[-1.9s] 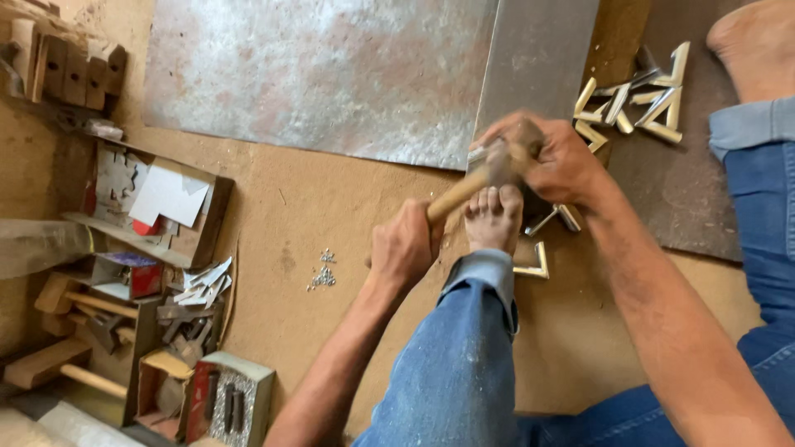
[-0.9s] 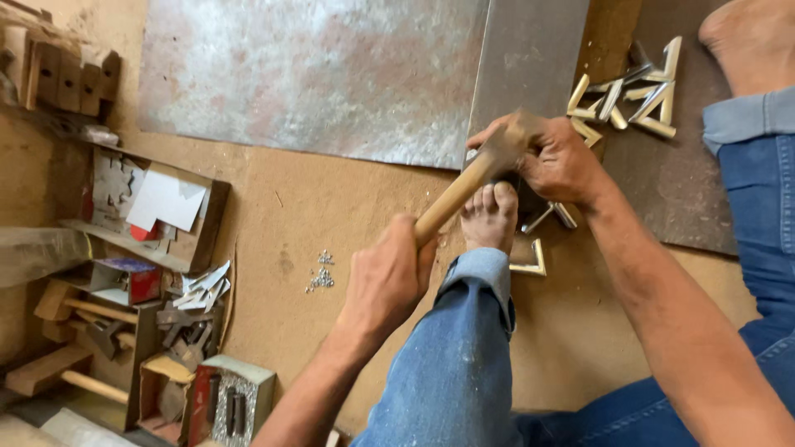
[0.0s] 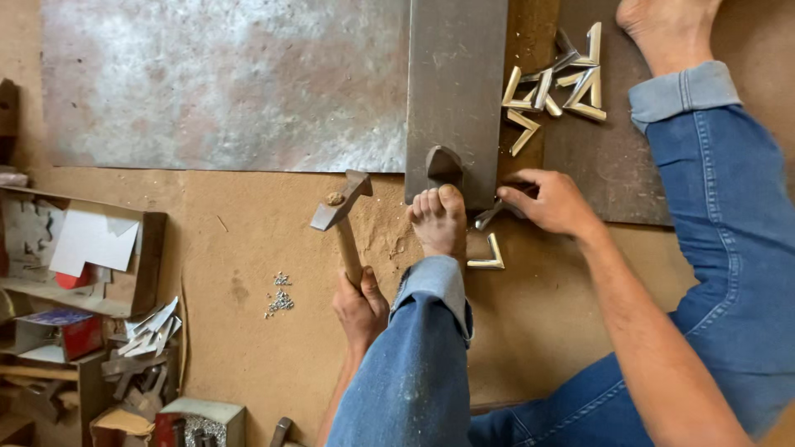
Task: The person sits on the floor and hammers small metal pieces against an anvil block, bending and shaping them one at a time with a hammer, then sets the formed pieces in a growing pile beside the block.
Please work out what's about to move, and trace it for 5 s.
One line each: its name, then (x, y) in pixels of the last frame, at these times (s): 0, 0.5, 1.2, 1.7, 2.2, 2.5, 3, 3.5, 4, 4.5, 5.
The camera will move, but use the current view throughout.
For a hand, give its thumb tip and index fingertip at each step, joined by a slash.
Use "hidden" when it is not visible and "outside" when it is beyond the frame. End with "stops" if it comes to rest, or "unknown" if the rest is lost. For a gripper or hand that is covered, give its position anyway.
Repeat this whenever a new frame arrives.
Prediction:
wooden-handled hammer: (344, 223) (345, 211) (416, 244) (414, 193) (393, 249) (375, 242) (421, 185) (425, 182) (340, 214) (342, 209) (335, 261)
L-shaped metal corner piece: (525, 129) (531, 120) (404, 159) (420, 155) (436, 150) (442, 126) (417, 158) (444, 131) (512, 194) (512, 194) hidden
L-shaped metal corner piece: (511, 94) (511, 94) (511, 94) (511, 94) (511, 94) (511, 94) (511, 94) (511, 94) (511, 94) (556, 76) (447, 140)
left hand: (368, 270)/(364, 276) (370, 266)/(368, 274) (389, 300)/(356, 279) (372, 254)/(353, 245) (380, 250)/(364, 246) (373, 268)/(362, 263) (383, 252)/(366, 242) (403, 237)/(395, 233) (377, 257)/(379, 263) (374, 259)/(377, 269) (357, 287)/(350, 281)
right hand: (511, 169)/(520, 154) (532, 114)/(546, 108) (442, 188)/(427, 146) (437, 159)/(417, 142) (423, 169)/(433, 126) (444, 137)/(454, 118) (431, 165)/(419, 151) (427, 162)/(418, 147) (504, 148)/(519, 127) (536, 79)/(535, 64) (434, 162)/(418, 144)

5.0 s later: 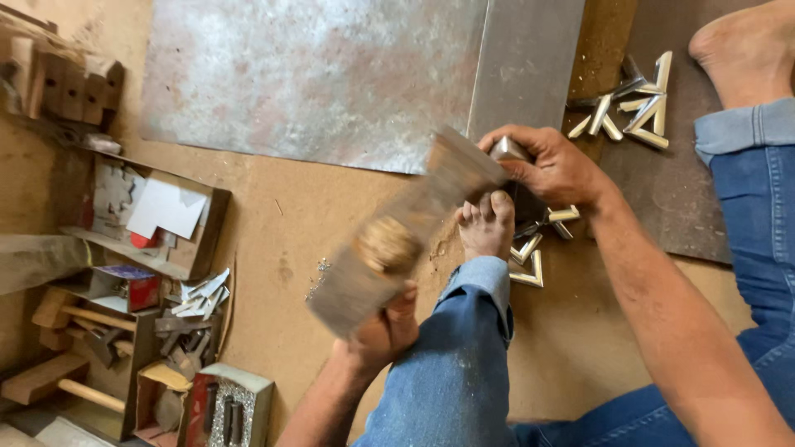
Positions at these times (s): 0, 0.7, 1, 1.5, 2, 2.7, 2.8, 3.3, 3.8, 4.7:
wooden-handled hammer: (391, 246) (464, 191) (420, 226) (404, 224) (437, 250) (461, 179) (420, 191) (385, 203) (389, 185) (425, 255)
L-shaped metal corner piece: (506, 149) (500, 138) (488, 151) (496, 143) (504, 140) (509, 138) (511, 151) (571, 207) (571, 207) hidden
L-shaped metal corner piece: (600, 114) (600, 114) (600, 114) (600, 114) (600, 114) (600, 114) (600, 114) (577, 119) (548, 125) (502, 147)
left hand: (408, 272)/(402, 266) (417, 235)/(409, 227) (416, 266)/(404, 264) (413, 275)/(399, 260) (434, 274)/(424, 264) (435, 231)/(428, 219) (431, 237)/(429, 230) (415, 250)/(413, 259) (413, 248)/(411, 255) (443, 234)/(428, 228)
right hand: (491, 169)/(477, 150) (485, 161)/(483, 136) (485, 169)/(499, 135) (487, 153)/(491, 133) (487, 191)/(484, 147) (490, 164)/(480, 143) (522, 159)/(516, 140) (584, 105)/(597, 84) (551, 126)/(563, 82) (488, 170)/(479, 151)

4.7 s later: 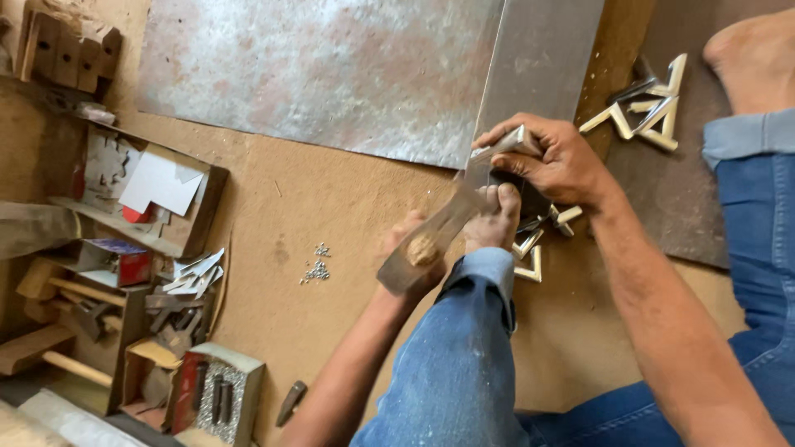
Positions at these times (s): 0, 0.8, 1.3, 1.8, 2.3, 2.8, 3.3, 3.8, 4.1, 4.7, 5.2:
wooden-handled hammer: (426, 245) (401, 183) (463, 160) (462, 175) (399, 195) (390, 182) (486, 175) (473, 165) (414, 190) (426, 229) (478, 209)
L-shaped metal corner piece: (512, 139) (520, 119) (506, 142) (516, 141) (577, 188) (577, 188) hidden hidden hidden hidden hidden
L-shaped metal corner piece: (611, 115) (611, 115) (611, 115) (611, 115) (609, 115) (594, 101) (495, 145) (523, 126) (502, 141) (517, 137) (487, 143)
left hand: (446, 224)/(431, 218) (420, 245)/(415, 250) (436, 230)/(416, 225) (427, 221)/(413, 216) (420, 244)/(412, 249) (411, 244)/(405, 252) (443, 233)/(427, 230) (448, 215)/(441, 208) (425, 245)/(425, 246) (420, 248)/(407, 238) (425, 222)/(406, 221)
right hand: (497, 162)/(489, 142) (521, 137)/(535, 117) (494, 159)/(486, 126) (503, 147)/(509, 124) (585, 137)/(593, 120) (583, 118)/(610, 100) (498, 166)/(496, 146) (498, 143)/(495, 123) (500, 154)/(526, 110) (498, 155)/(491, 143) (482, 162)/(484, 135)

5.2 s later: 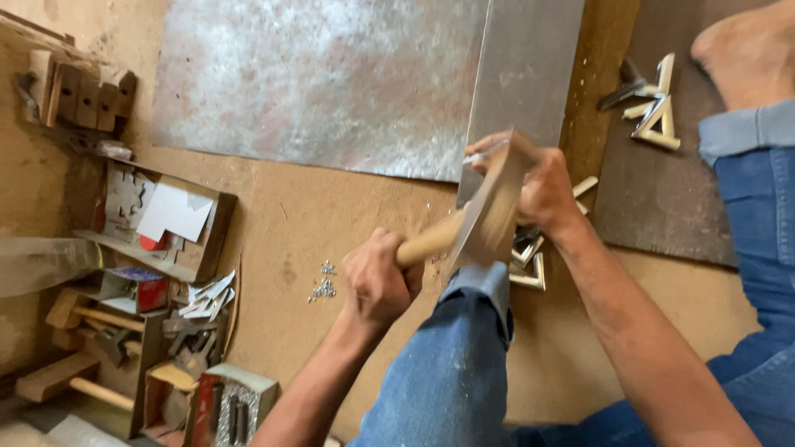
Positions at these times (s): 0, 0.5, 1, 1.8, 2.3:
wooden-handled hammer: (472, 223) (411, 223) (427, 212) (466, 195) (460, 197)
L-shaped metal corner piece: (478, 158) (565, 188) (574, 184) hidden hidden
L-shaped metal corner piece: hidden hidden (636, 56) (559, 107) (506, 142)
left hand: (420, 239)/(402, 239) (421, 264)/(413, 264) (432, 261)/(423, 262) (429, 248)/(411, 239) (431, 238)/(416, 233)
right hand: (473, 177)/(474, 151) (569, 159)/(578, 153) (623, 48)/(645, 38) (486, 170)/(477, 158) (498, 177)/(508, 129)

